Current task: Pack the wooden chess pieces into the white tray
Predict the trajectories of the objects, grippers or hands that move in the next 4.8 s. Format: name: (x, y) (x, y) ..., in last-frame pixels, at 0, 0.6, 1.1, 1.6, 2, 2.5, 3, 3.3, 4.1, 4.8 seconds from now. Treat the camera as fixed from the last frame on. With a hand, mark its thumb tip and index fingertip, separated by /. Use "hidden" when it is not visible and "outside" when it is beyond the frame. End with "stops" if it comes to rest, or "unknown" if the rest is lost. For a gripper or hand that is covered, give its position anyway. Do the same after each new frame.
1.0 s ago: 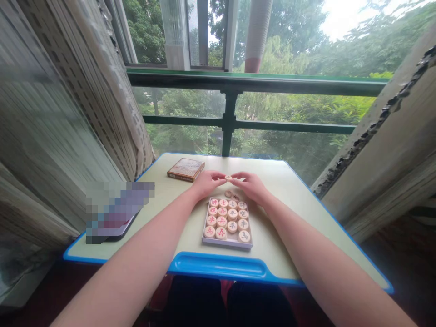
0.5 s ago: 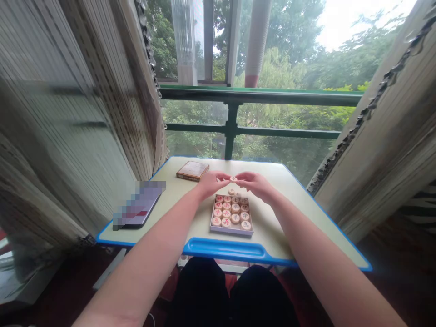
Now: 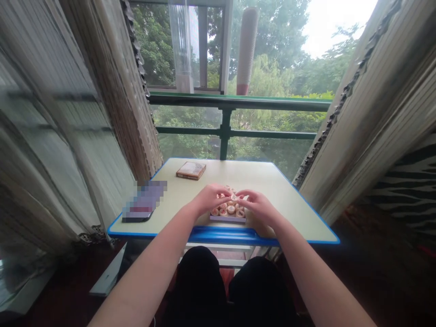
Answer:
round wooden chess piece: (234, 197) (230, 206) (230, 204) (230, 200) (230, 192) (232, 191) (232, 194) (232, 198) (229, 205) (231, 208)
left hand: (232, 199)/(232, 198) (228, 203)/(229, 204) (225, 197)/(227, 198) (226, 197)/(227, 197) (231, 198)/(228, 193) (228, 195)/(231, 188) (229, 193)/(229, 189) (226, 198)/(233, 195) (219, 200)/(229, 202) (223, 201)/(227, 208)
right hand: (236, 199)/(235, 196) (236, 206)/(232, 204) (231, 210)/(231, 208) (231, 202)/(232, 201) (232, 191)/(233, 193) (234, 193)/(236, 195) (234, 195)/(233, 196) (234, 196)/(234, 200) (228, 215)/(230, 213) (235, 200)/(237, 199)

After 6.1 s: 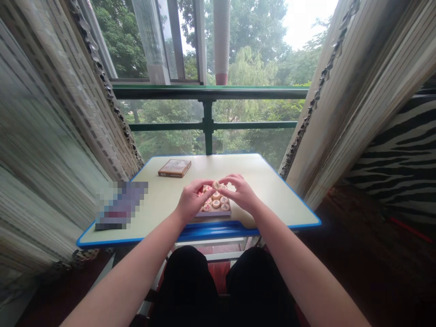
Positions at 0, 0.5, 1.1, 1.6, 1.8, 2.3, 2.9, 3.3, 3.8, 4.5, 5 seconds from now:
round wooden chess piece: (216, 185) (215, 186) (216, 186) (215, 194) (215, 198) (215, 200) stops
left hand: (214, 190)/(213, 184) (216, 192)/(212, 188) (216, 193)/(215, 184) (214, 195)/(216, 192) (214, 198)/(217, 196) (207, 201)/(217, 198) (208, 201)/(214, 202) (209, 201)/(215, 201) (207, 198)/(211, 201) (199, 188)/(207, 189) (198, 188)/(206, 187)
right hand: (218, 190)/(217, 184) (218, 188)/(216, 186) (219, 187)/(216, 187) (218, 193)/(217, 193) (217, 195)/(217, 196) (216, 197)/(217, 197) (225, 194)/(220, 195) (229, 191)/(224, 193) (226, 192)/(222, 193) (236, 186)/(226, 186) (233, 186)/(225, 187)

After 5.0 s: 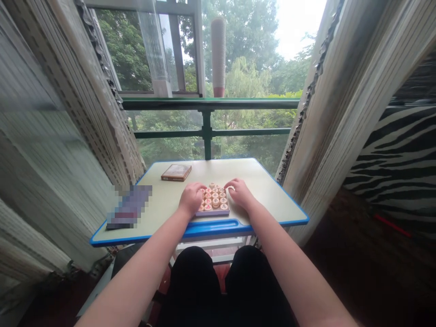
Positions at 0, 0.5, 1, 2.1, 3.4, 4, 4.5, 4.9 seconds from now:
left hand: (200, 190)/(207, 189) (202, 195)/(205, 199) (203, 197)/(208, 201) (203, 196)/(208, 197) (209, 171)/(213, 172) (213, 182)/(213, 180) stops
right hand: (231, 188)/(224, 189) (217, 196)/(214, 197) (213, 202)/(211, 203) (215, 198)/(212, 201) (221, 176)/(215, 178) (218, 182)/(213, 183) (217, 181)/(214, 181) (218, 180)/(216, 181)

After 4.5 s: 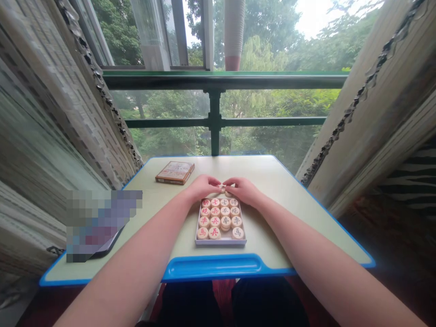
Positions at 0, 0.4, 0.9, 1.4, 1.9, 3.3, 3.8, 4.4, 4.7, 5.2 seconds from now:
round wooden chess piece: (223, 188) (222, 186) (223, 183) (222, 179) (224, 179) (235, 209) (230, 228) (227, 230) (227, 231) (225, 234)
left hand: (223, 190)/(222, 186) (224, 188)/(221, 185) (223, 186)/(221, 184) (224, 184)/(221, 179) (224, 182)/(222, 178) (235, 214)/(231, 210) (225, 240)/(225, 234) (222, 239)/(225, 230) (223, 242)/(227, 238) (223, 243)/(227, 239)
right hand: (226, 187)/(222, 186) (227, 186)/(224, 186) (226, 187)/(225, 184) (226, 183)/(224, 179) (227, 180)/(226, 179) (239, 214)/(236, 207) (234, 237)/(233, 229) (230, 238)/(231, 232) (229, 239)/(231, 232) (229, 242)/(226, 234)

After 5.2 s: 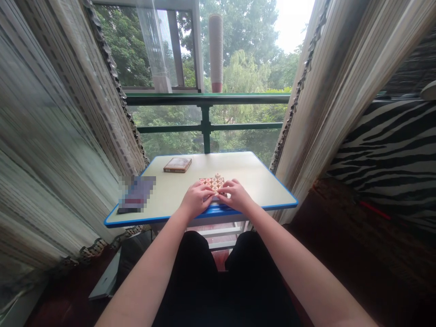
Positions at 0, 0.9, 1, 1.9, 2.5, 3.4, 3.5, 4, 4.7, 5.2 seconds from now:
round wooden chess piece: (217, 175) (217, 175) (217, 175) (217, 175) (217, 175) (217, 175) (217, 175) (217, 173) (216, 167) (217, 166)
left hand: (214, 195)/(216, 195) (214, 196)/(217, 196) (214, 196)/(217, 195) (211, 193)/(212, 193) (210, 193)/(210, 194) (214, 168)/(214, 168) (215, 170)/(215, 170) (217, 172)/(217, 172) (217, 168)/(216, 169) (217, 168)/(216, 166)
right hand: (217, 195)/(216, 193) (218, 196)/(215, 194) (218, 196)/(216, 194) (221, 193)/(221, 193) (222, 193)/(223, 193) (221, 172)/(219, 173) (221, 172)/(220, 174) (218, 172)/(218, 173) (218, 168)/(219, 168) (218, 168)/(218, 166)

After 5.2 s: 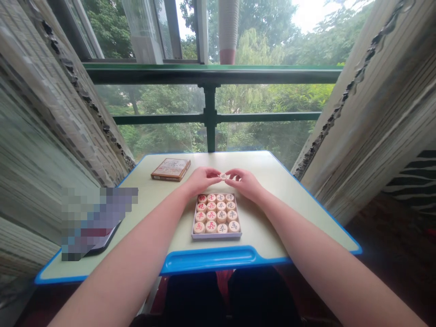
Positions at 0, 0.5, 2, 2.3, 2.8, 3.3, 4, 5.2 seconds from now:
round wooden chess piece: (223, 176) (222, 176) (227, 203) (223, 222) (221, 227) stops
left hand: (224, 180)/(222, 176) (224, 178)/(222, 176) (225, 207)/(224, 199) (222, 231)/(221, 221) (221, 232)/(220, 225) (220, 232)/(219, 225) (194, 201)/(197, 197) (202, 196)/(202, 196)
right hand: (225, 180)/(224, 176) (225, 179)/(223, 175) (227, 208)/(226, 200) (227, 231)/(227, 223) (225, 234)/(225, 227) (227, 233)/(223, 229) (222, 199)/(217, 198) (212, 185)/(209, 188)

